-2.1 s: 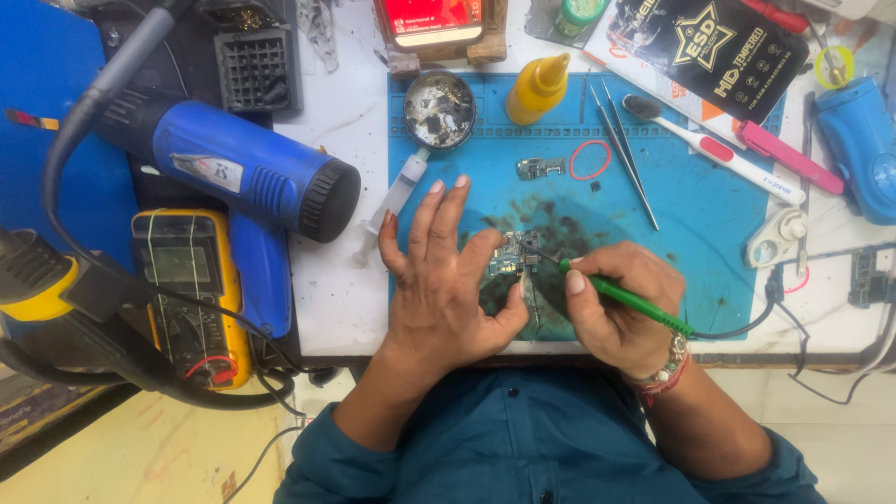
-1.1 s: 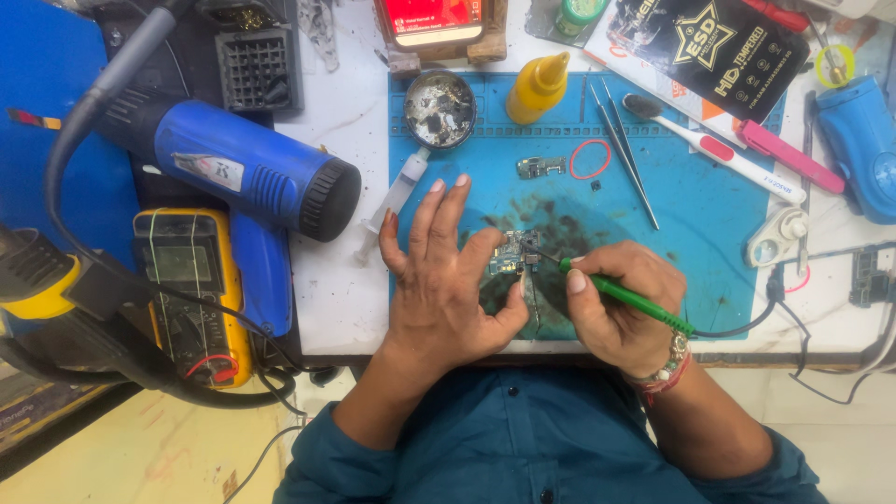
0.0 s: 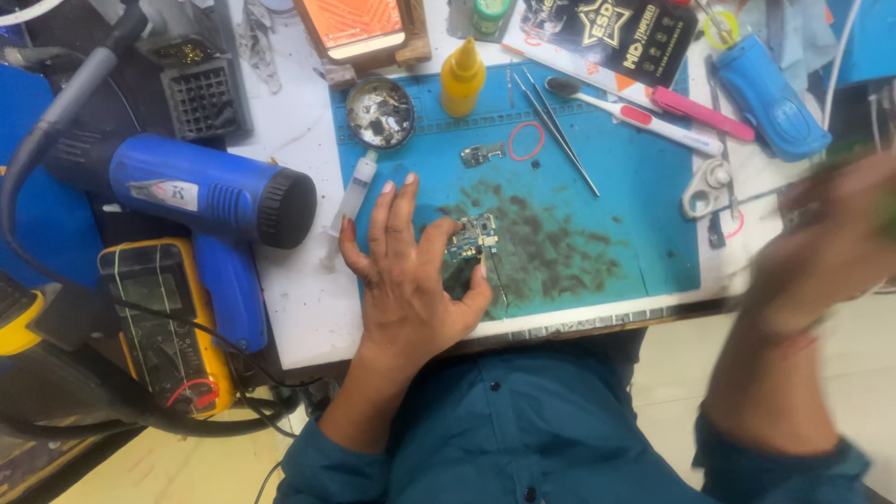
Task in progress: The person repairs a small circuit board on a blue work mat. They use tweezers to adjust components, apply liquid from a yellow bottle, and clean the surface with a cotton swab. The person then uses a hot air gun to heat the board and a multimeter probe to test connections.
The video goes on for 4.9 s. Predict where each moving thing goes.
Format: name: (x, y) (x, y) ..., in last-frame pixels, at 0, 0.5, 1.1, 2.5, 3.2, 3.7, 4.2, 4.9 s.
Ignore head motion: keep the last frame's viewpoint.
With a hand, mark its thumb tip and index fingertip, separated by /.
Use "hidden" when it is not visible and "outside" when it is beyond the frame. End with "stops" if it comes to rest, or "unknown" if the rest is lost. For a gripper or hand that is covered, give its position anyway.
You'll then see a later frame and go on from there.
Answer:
white magnifying loupe: (707, 189) (707, 189) (707, 189) (487, 232) stops
small green circuit board with wire: (469, 238) (467, 245) (472, 241) (455, 246) (449, 242) stops
right hand: (722, 231)/(723, 227) (761, 76)/(758, 74) (734, 100)/(744, 89) (494, 253)/(494, 209) stops

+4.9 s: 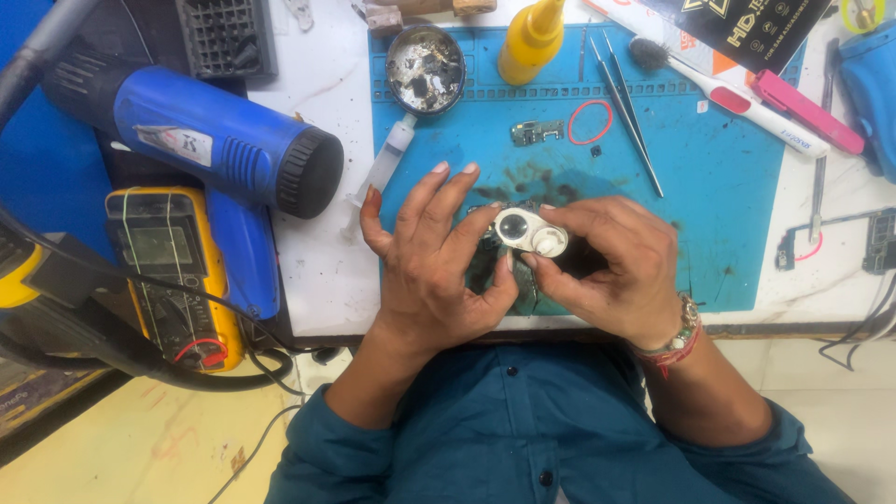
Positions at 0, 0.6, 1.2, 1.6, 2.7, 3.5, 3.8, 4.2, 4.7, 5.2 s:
white magnifying loupe: (531, 232) (530, 233) (547, 224) (724, 154) stops
metal tweezers: (627, 116) (627, 116) (627, 116) (627, 116) (714, 234) (611, 247) (621, 255) stops
small green circuit board with wire: (490, 234) (489, 235) (497, 232) (503, 235) (510, 227) (504, 213) stops
left hand: (507, 256)/(496, 211) (508, 256)/(495, 211) (507, 259)/(493, 209) (526, 262)/(471, 201) (513, 270)/(491, 203) (514, 266)/(498, 233) stops
right hand: (533, 255)/(547, 209) (532, 256)/(546, 209) (558, 242)/(584, 205) (686, 190)/(726, 176) (663, 192)/(669, 195) (563, 233)/(575, 219) (552, 236)/(564, 220) (554, 233)/(566, 219) (553, 228)/(566, 217) (556, 225)/(569, 214)

